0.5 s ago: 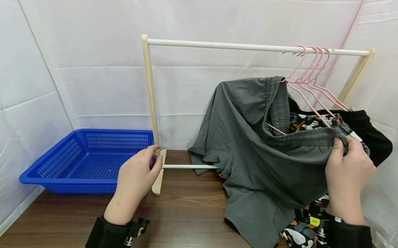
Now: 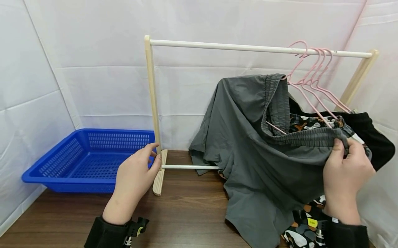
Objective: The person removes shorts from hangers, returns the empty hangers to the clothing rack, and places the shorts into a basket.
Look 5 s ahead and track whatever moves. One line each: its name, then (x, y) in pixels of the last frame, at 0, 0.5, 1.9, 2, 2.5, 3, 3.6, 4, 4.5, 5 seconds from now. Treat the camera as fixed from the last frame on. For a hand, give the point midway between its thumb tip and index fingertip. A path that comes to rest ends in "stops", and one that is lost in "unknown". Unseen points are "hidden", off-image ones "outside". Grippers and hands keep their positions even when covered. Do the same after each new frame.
gray shorts: (263, 152) (261, 154) (252, 184) (250, 186) (243, 189) (240, 191) (242, 190) (238, 189) (235, 190) (235, 191)
pink hanger: (289, 81) (283, 82) (247, 114) (243, 117) (222, 123) (221, 123) (234, 136) (240, 142) (244, 147) (240, 148)
left hand: (163, 150) (161, 150) (158, 145) (159, 145) (157, 151) (156, 151) (158, 151) (161, 151) (164, 152) (175, 154)
right hand: (338, 138) (337, 139) (322, 143) (320, 143) (298, 143) (281, 140) (261, 147) (257, 148) (251, 152) (248, 153)

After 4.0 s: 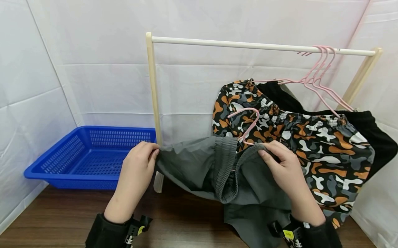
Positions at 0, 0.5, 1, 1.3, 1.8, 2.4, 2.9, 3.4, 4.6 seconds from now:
gray shorts: (239, 187) (236, 188) (236, 189) (231, 193) (223, 198) (227, 196) (229, 195) (228, 196) (235, 194)
pink hanger: (241, 141) (245, 145) (241, 146) (233, 151) (217, 161) (235, 150) (238, 148) (234, 151) (252, 143)
left hand: (162, 148) (165, 149) (176, 151) (192, 159) (203, 164) (190, 160) (191, 163) (191, 166) (167, 153)
right hand: (258, 147) (252, 150) (250, 151) (242, 155) (229, 162) (245, 153) (247, 153) (245, 155) (260, 147)

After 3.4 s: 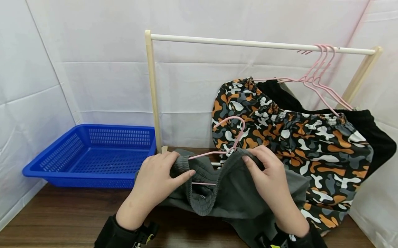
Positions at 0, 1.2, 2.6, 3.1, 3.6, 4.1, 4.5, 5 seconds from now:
pink hanger: (233, 149) (251, 142) (260, 136) (247, 141) (234, 133) (221, 122) (212, 117) (203, 113)
left hand: (190, 165) (166, 151) (158, 141) (171, 151) (159, 145) (146, 141) (137, 137) (125, 135)
right hand: (244, 154) (259, 146) (264, 143) (253, 147) (255, 146) (259, 144) (262, 142) (264, 143)

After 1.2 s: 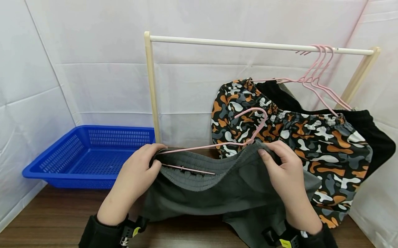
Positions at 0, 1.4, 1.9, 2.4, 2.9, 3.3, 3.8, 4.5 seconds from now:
gray shorts: (233, 193) (231, 199) (232, 200) (230, 200) (226, 200) (224, 199) stops
pink hanger: (250, 142) (259, 137) (246, 141) (233, 133) (221, 123) (211, 118) (202, 113) (204, 114)
left hand: (166, 152) (157, 142) (171, 152) (158, 146) (145, 141) (136, 138) (125, 136) (123, 136)

